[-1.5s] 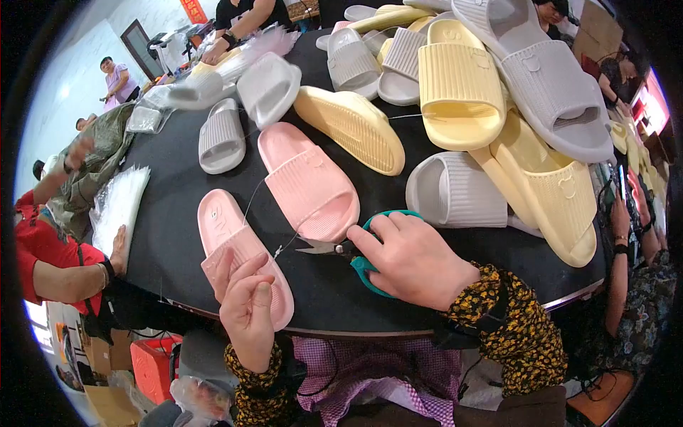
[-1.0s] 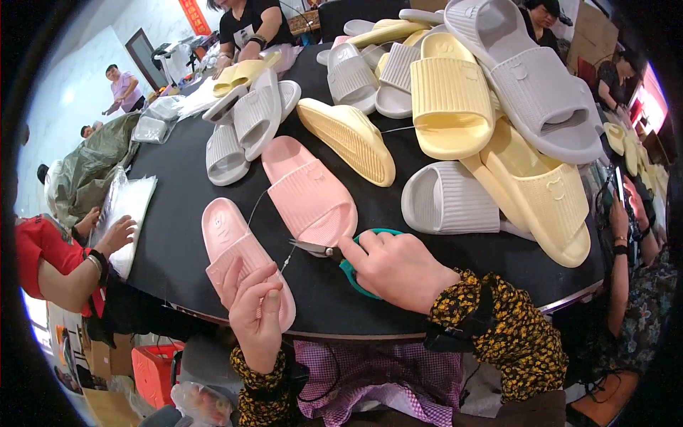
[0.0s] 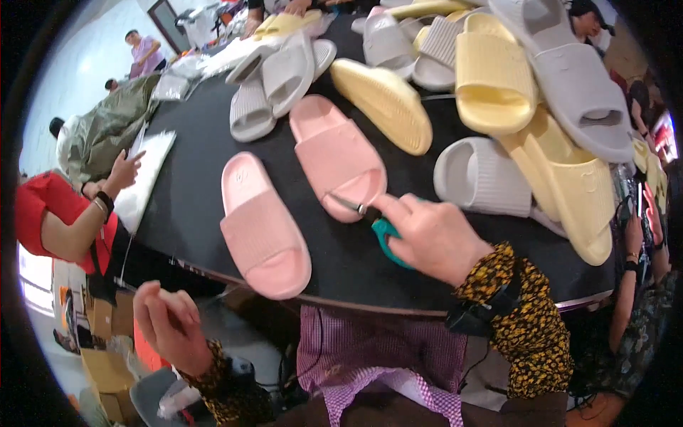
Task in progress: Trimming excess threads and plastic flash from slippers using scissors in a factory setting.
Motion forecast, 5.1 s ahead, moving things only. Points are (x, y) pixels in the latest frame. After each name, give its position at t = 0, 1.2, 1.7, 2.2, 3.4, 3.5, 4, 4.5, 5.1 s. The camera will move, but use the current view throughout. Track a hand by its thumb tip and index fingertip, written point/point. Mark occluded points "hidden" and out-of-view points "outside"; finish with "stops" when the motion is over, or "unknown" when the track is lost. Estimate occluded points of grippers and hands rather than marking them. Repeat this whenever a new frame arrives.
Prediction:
teal-handled scissors: (374, 216) (376, 211) (372, 204) (373, 200) (375, 211) (373, 211) (382, 202) (397, 171) (398, 164)
pink slipper: (264, 226) (264, 226) (264, 226) (289, 208) (304, 198) (305, 202) (325, 229) (324, 238) (304, 262)
pink slipper: (337, 158) (337, 158) (337, 158) (335, 155) (225, 169) (227, 166) (264, 152) (287, 163) (294, 162)
left hand: (146, 299)/(153, 280) (249, 222)/(239, 196) (268, 171)/(270, 151) (299, 168)/(305, 154) (260, 218)/(221, 175) (265, 222)/(226, 177) (296, 243)/(266, 199) (278, 245)/(258, 212) (246, 251)/(254, 219)
right hand: (391, 230)/(382, 203) (391, 225)/(385, 195) (386, 222)/(388, 186) (384, 219)/(387, 180) (381, 233)/(377, 194) (380, 232)/(376, 193) (382, 223)/(379, 174) (392, 194)/(407, 153) (390, 185)/(403, 140)

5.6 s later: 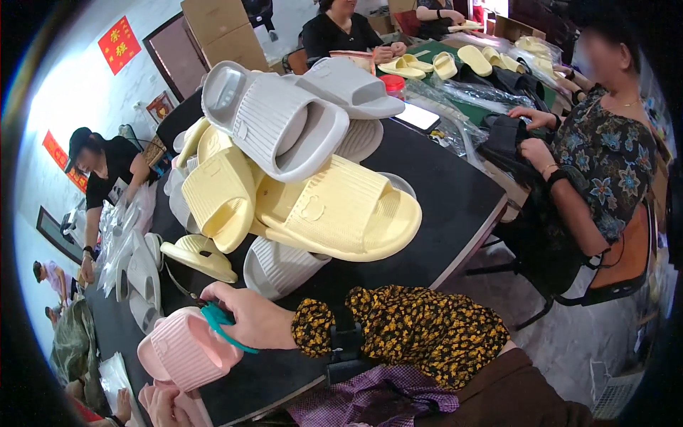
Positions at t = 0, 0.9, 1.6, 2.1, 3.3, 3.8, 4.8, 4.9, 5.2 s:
teal-handled scissors: (211, 313) (236, 300) (237, 309) (230, 288) (230, 293) (222, 303) (211, 308) (212, 305) (213, 296)
pink slipper: (184, 406) (192, 388) (195, 387) (194, 379) (154, 288) (178, 248) (184, 216) (184, 215) (181, 222)
pink slipper: (188, 348) (209, 355) (214, 360) (199, 345) (125, 212) (169, 199) (171, 183) (173, 182) (165, 190)
left hand: (171, 404)/(173, 385) (169, 397)/(162, 391) (208, 408)/(173, 377) (220, 406)/(177, 372) (153, 319)/(152, 302) (153, 244)/(157, 229) (164, 222)/(192, 208) (165, 223)/(193, 209) (171, 233)/(187, 219)
right hand: (213, 328)/(204, 295) (230, 316)/(228, 297) (231, 324)/(230, 303) (222, 303)/(222, 274) (220, 305)/(222, 278) (212, 318)/(210, 286) (203, 319)/(204, 289) (205, 321)/(204, 289) (205, 312)/(203, 279)

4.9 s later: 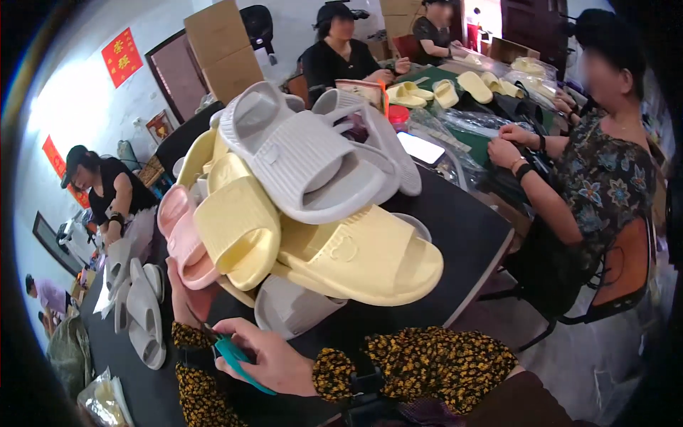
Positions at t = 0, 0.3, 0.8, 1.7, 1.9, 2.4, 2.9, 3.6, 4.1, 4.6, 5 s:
teal-handled scissors: (225, 347) (226, 339) (241, 330) (249, 328) (250, 324) (249, 334) (248, 344) (250, 342) (253, 340) stops
pink slipper: (190, 252) (188, 259) (184, 276) (187, 284) (195, 286) (191, 295) stops
pink slipper: (176, 213) (168, 221) (161, 268) stops
left hand: (168, 257)/(196, 243) (175, 267)/(191, 253) (201, 278)/(192, 260) (204, 282)/(199, 268) (199, 282)/(196, 271) (186, 283)/(182, 275) (150, 321)/(141, 313) (163, 345)/(162, 330) (164, 345)/(169, 335) (173, 358)/(182, 353) (142, 348)/(139, 341)
right hand: (218, 364)/(215, 331) (219, 355)/(214, 320) (239, 349)/(230, 317) (245, 346)/(239, 317) (247, 342)/(240, 314) (247, 350)/(240, 324) (247, 359)/(237, 334) (250, 361)/(243, 332) (256, 359)/(244, 331) (259, 359)/(250, 331) unknown

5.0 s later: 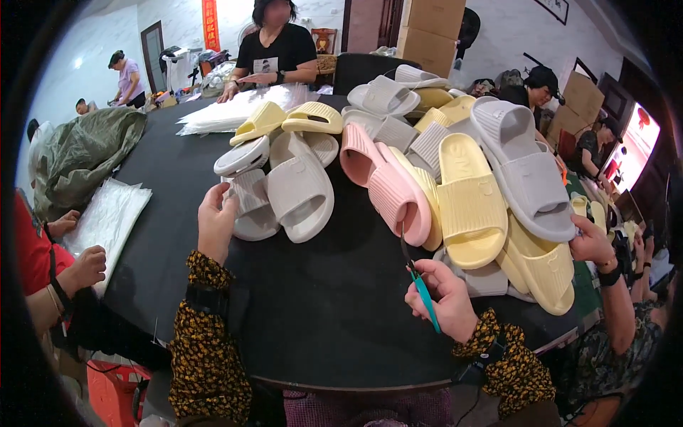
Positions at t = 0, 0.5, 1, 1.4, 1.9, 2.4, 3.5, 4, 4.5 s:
teal-handled scissors: (419, 280) (419, 280) (418, 279) (418, 276) (422, 276) (414, 273) (406, 281) stops
grey slipper: (253, 205) (250, 206) (276, 225) (318, 280) (343, 334) (329, 331) stops
grey slipper: (241, 156) (241, 156) (249, 171) (267, 210) (272, 267) (256, 217) (220, 146) (250, 116) (230, 163)
grey slipper: (299, 187) (299, 187) (313, 172) (352, 208) (385, 262) (385, 262) (385, 262) (357, 310) (317, 266)
grey slipper: (323, 147) (323, 147) (323, 147) (290, 176) (338, 231) stops
left hand: (232, 194)/(231, 185) (240, 201)/(232, 185) (257, 200)/(258, 194) (296, 263)/(296, 238) (303, 343)/(314, 313) (240, 274)/(229, 212) (215, 187)/(188, 135) (248, 182)/(210, 102) (235, 184)/(217, 143)

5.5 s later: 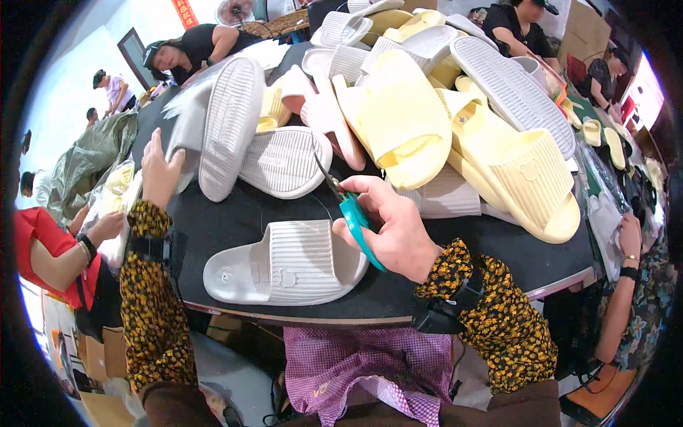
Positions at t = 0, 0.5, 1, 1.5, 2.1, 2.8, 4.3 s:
teal-handled scissors: (350, 207) (360, 204) (376, 181) (362, 205) (355, 203) (350, 201) (351, 198)
grey slipper: (188, 126) (208, 134) stops
grey slipper: (284, 162) (284, 162) (284, 162) (284, 162) (284, 162) (278, 178) (298, 174)
left hand: (175, 152)/(155, 129) (189, 251)/(180, 240) (192, 243)/(189, 238) (190, 253)/(187, 247) (265, 181)/(267, 137) (261, 194)/(270, 141) (276, 233)/(281, 169)
right hand: (337, 228)/(342, 187) (349, 216)/(354, 186) (362, 195)/(367, 164) (352, 225)/(355, 191) (342, 224)/(348, 185) (340, 217)/(348, 181) (336, 221)/(348, 171)

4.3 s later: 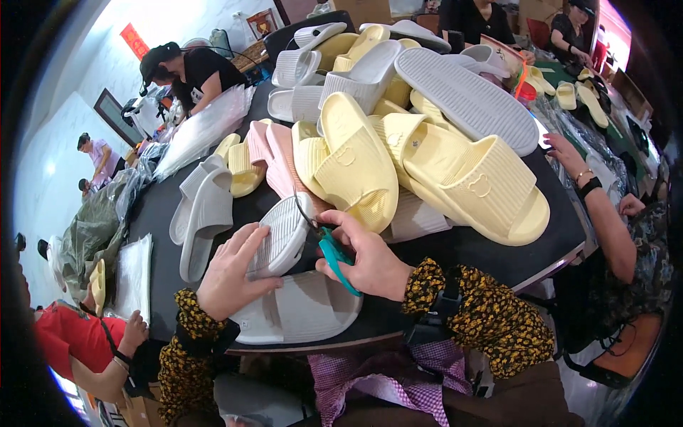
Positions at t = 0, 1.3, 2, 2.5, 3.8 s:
teal-handled scissors: (328, 243) (328, 240) (327, 243) (318, 290) (315, 302)
thin plastic tie: hidden hidden hidden (257, 282) (268, 293)
left hand: (274, 284)/(264, 230) (262, 268)/(263, 259) (279, 282)/(277, 279) (236, 292)/(242, 288) (263, 308)/(265, 301)
right hand: (319, 267)/(320, 220) (321, 263)/(320, 222) (321, 267)/(319, 230) (316, 308)/(303, 276) (317, 318)/(306, 310)

